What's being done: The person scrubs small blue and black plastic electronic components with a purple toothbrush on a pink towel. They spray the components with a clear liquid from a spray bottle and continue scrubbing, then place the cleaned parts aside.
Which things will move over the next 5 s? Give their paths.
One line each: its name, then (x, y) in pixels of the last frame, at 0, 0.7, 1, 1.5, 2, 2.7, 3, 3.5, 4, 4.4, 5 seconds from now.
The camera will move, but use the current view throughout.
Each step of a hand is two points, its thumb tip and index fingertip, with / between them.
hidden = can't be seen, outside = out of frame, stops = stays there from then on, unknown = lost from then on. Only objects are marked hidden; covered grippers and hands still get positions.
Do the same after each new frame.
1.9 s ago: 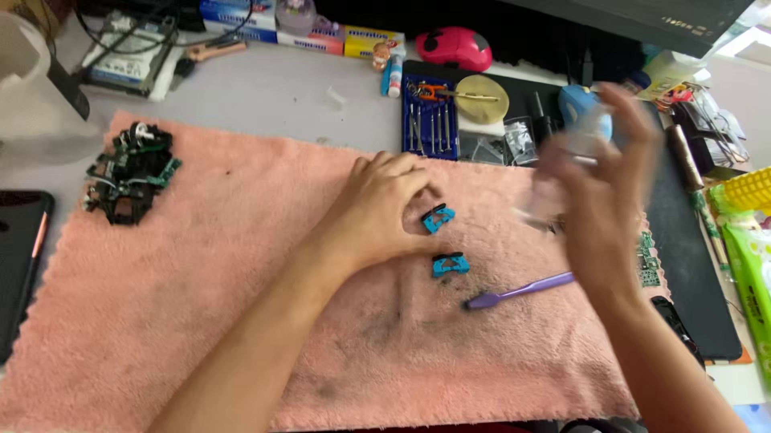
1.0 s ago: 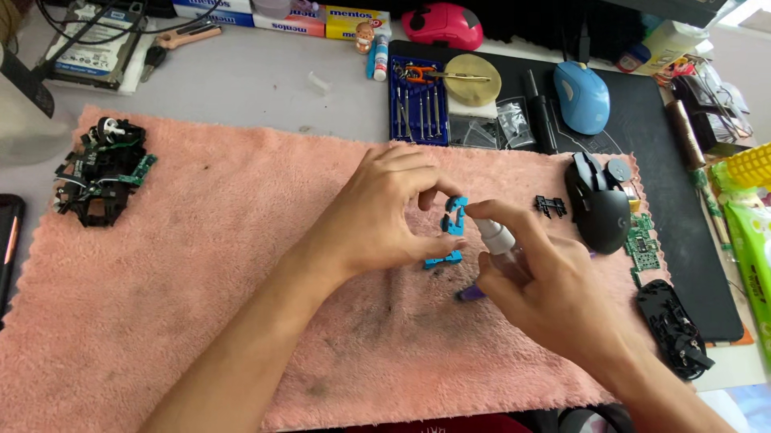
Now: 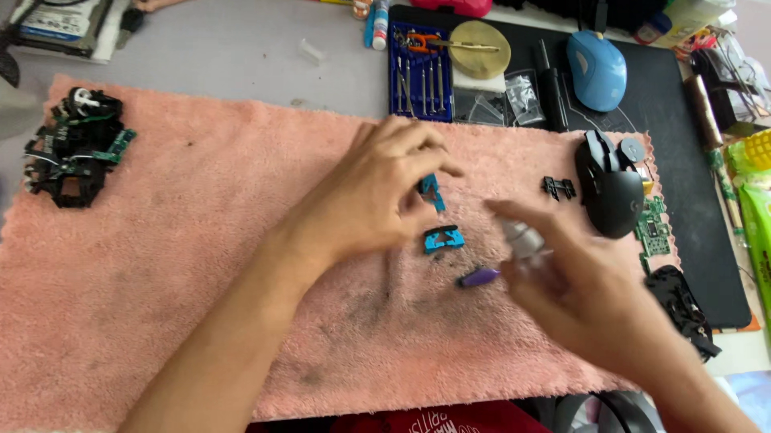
clear spray bottle: (532, 255) (555, 159) (517, 144) stops
purple toothbrush: (492, 275) (492, 275) (492, 275) (543, 266) (539, 241) (525, 230) (521, 233) (522, 248) (519, 230) (510, 250) (512, 255)
blue and black plastic component: (443, 239) (443, 239) (443, 239) (464, 246) (453, 247) (449, 247) (449, 244) stops
left hand: (429, 205)/(458, 173) (431, 246)/(463, 203) (432, 270)/(465, 229) (470, 286)/(461, 212) (460, 290)/(457, 221) (456, 296)/(468, 201) (457, 286)/(447, 221) (455, 291)/(452, 223) (455, 290)/(453, 223) (453, 290)/(448, 228) (459, 288)/(459, 219)
right hand: (511, 277)/(491, 213) (546, 141)/(560, 72) (497, 155)/(517, 103) (548, 278)/(528, 261) (546, 253)/(539, 246) (529, 239)/(527, 239) (521, 242)/(521, 238) (529, 262)/(524, 254) (521, 235)/(523, 242) (513, 264)/(515, 259) (517, 272)/(516, 263)

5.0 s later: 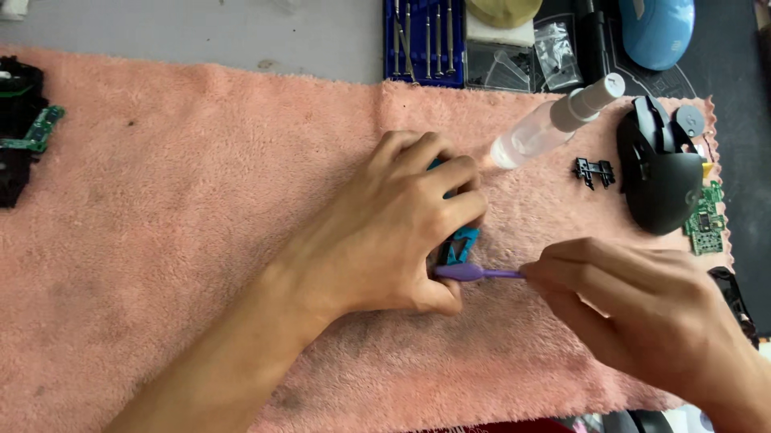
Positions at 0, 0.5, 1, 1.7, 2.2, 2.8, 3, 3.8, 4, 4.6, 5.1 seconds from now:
purple toothbrush: (532, 275) (524, 263) (540, 274) (624, 287) (563, 252) (540, 222) (540, 228) (560, 260) (569, 234) (565, 242) (551, 268)
blue and black plastic component: (459, 247) (459, 246) (458, 247) (461, 241) (468, 236) (465, 234) (463, 236) (474, 236) (468, 242) (468, 245) (458, 238)
left hand: (464, 302)/(465, 220) (467, 296)/(460, 222) (463, 303)/(459, 222) (485, 293)/(438, 241) (461, 279)/(461, 221) (461, 267)/(462, 218) (451, 273)/(455, 215) (467, 292)/(491, 215) (462, 288)/(486, 219) (464, 293)/(488, 223) (449, 297)/(470, 216)
right hand: (537, 288)/(535, 277) (527, 276)/(525, 264) (541, 285)/(542, 277) (625, 299)/(620, 292) (564, 264)/(554, 246) (547, 226)/(541, 217) (549, 230)/(543, 224) (565, 267)/(565, 264) (574, 237)/(580, 228) (568, 240)/(573, 237) (555, 272)/(554, 269)

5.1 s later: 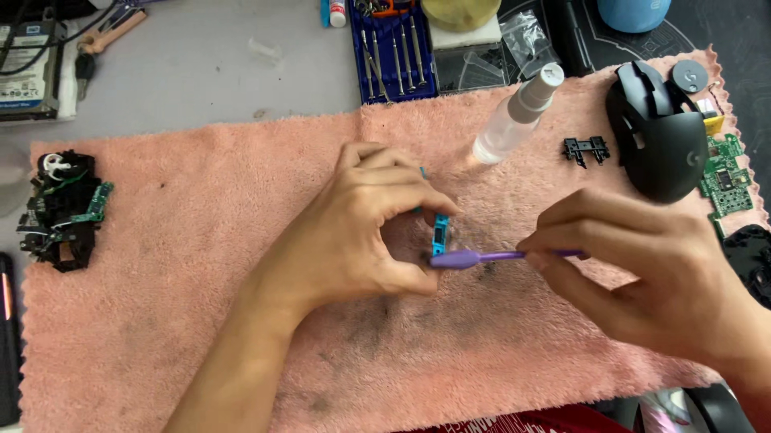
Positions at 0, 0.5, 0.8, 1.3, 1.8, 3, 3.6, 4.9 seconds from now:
purple toothbrush: (524, 254) (525, 247) (526, 250) (525, 236) (573, 232) (566, 206) (575, 210) (564, 225)
blue and black plastic component: (440, 237) (438, 231) (441, 231) (447, 227) (488, 233) (470, 219) stops
left hand: (439, 293)/(449, 214) (437, 288)/(452, 215) (439, 286)/(454, 214) (437, 269)/(464, 202) (479, 286)/(499, 205) (451, 257)/(472, 190) (457, 263)/(476, 189) (458, 266)/(480, 194)
right hand: (527, 257)/(528, 254) (530, 251)/(524, 248) (530, 257)/(521, 251) (535, 243)/(523, 234) (581, 238)/(580, 222) (573, 208)/(571, 203) (575, 215)/(580, 207) (561, 232)/(566, 220)

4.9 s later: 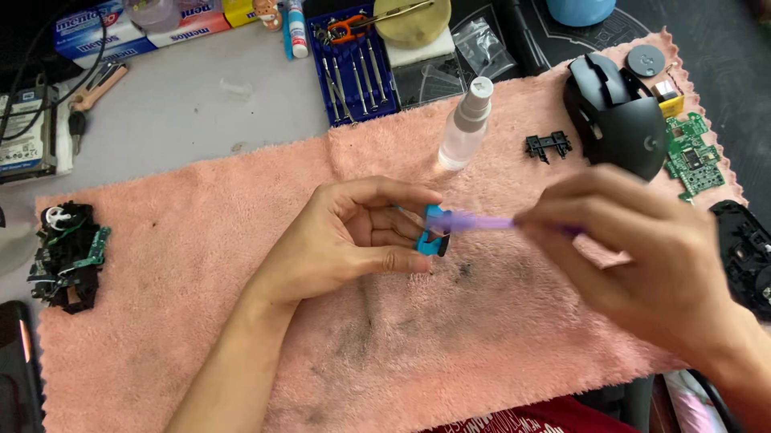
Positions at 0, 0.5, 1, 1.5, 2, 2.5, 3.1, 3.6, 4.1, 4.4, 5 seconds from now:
purple toothbrush: (520, 224) (516, 235) (515, 245) (529, 206) (512, 213) (494, 217) (523, 203) (516, 189) (519, 192) (524, 194) (543, 283)
blue and black plastic component: (434, 231) (435, 233) (436, 230) (429, 215) (424, 237) (432, 234) (431, 238) (336, 166) (352, 167) (368, 180) (380, 185)
left hand: (424, 273)/(441, 202) (424, 275)/(440, 206) (428, 271)/(442, 200) (423, 249)/(448, 183) (412, 258)/(464, 230) (427, 262)/(471, 214) (419, 263)/(467, 223) (351, 195)/(333, 146) (360, 205)/(348, 144) (377, 220)/(373, 144) (380, 204)/(399, 165)
right hand: (519, 231)/(523, 219) (520, 241)/(518, 235) (523, 249)/(514, 244) (532, 211)/(538, 201) (525, 207)/(520, 199) (503, 204)/(497, 206) (537, 196)/(529, 194) (528, 186)/(522, 178) (514, 196)/(503, 186) (520, 198)/(509, 189) (480, 260)/(472, 222)

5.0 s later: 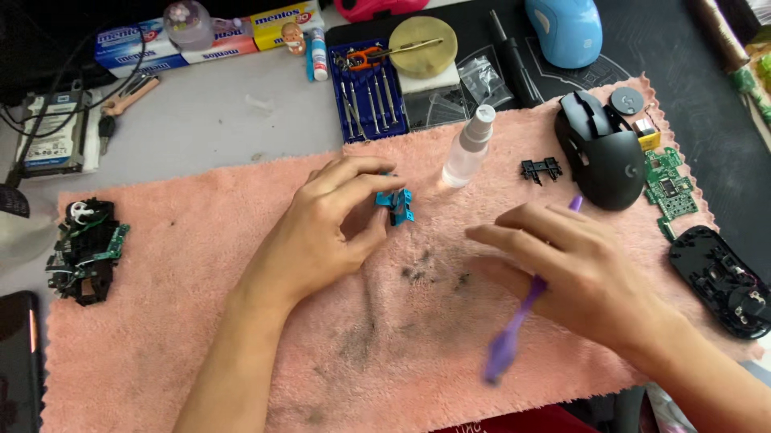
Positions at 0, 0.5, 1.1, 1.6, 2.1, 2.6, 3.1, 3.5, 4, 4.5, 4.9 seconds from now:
purple toothbrush: (532, 292) (451, 262) (512, 316) (553, 259) (521, 242) (508, 251) (511, 259) (553, 235) (522, 249) (538, 245) (498, 251)
blue and black plastic component: (402, 207) (403, 216) (415, 274) (436, 284) (434, 287) (437, 287) (435, 286) (428, 276) (435, 282) stops
blue and black plastic component: (388, 198) (369, 184) (376, 193) (381, 199) stops
left hand: (387, 216)/(406, 182) (369, 201)/(367, 138) (392, 280)/(418, 217) (438, 313)/(480, 229) (434, 313)/(472, 228) (443, 324)/(473, 222) (447, 323)/(471, 228) (438, 307)/(471, 215) (434, 322)/(473, 229) (429, 315)/(471, 221) (432, 316)/(466, 231)
right hand: (476, 270)/(470, 236) (421, 233)/(409, 214) (472, 333)/(449, 271) (523, 290)/(528, 265) (486, 266)/(494, 253) (471, 269)/(492, 270) (474, 282)/(484, 277) (503, 255)/(521, 243) (476, 268)/(489, 260) (518, 250)/(524, 244) (463, 272)/(473, 258)

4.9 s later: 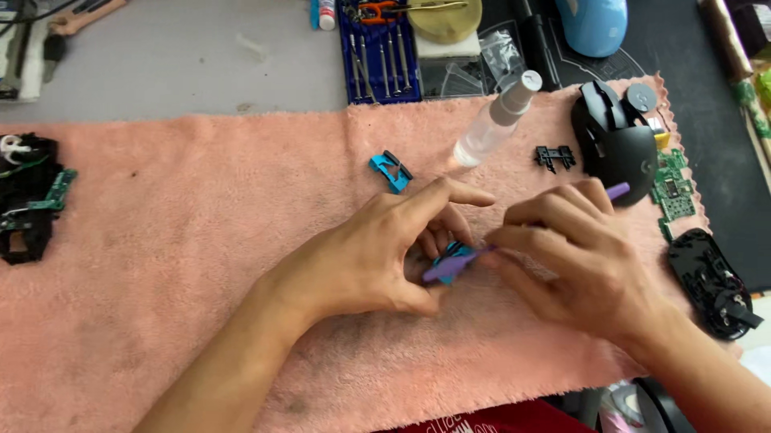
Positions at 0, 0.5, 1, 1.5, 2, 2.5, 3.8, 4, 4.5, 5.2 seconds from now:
purple toothbrush: (522, 235) (538, 210) (532, 223) (528, 229) (540, 219) (557, 202) (567, 210) (551, 223) (583, 212) (573, 225)
blue and black plastic component: (452, 262) (451, 259) (454, 253) (449, 243) (451, 241) (450, 240) (457, 238) (476, 233) (485, 229) (483, 257)
left hand: (446, 300)/(496, 208) (444, 297)/(495, 188) (447, 296)/(492, 188) (438, 291)/(492, 192) (441, 278)/(498, 199) (442, 275)/(495, 195) (453, 273)/(497, 201) (472, 269)/(498, 192) (481, 260)/(506, 168) (462, 286)/(488, 216)
right hand: (480, 255)/(493, 240) (488, 226)/(507, 218) (487, 248)/(498, 238) (482, 257)/(498, 239) (499, 233)/(507, 225) (501, 206)/(524, 205) (510, 210)/(535, 210) (506, 235)/(522, 225) (533, 212)/(558, 204) (531, 235)/(540, 222)

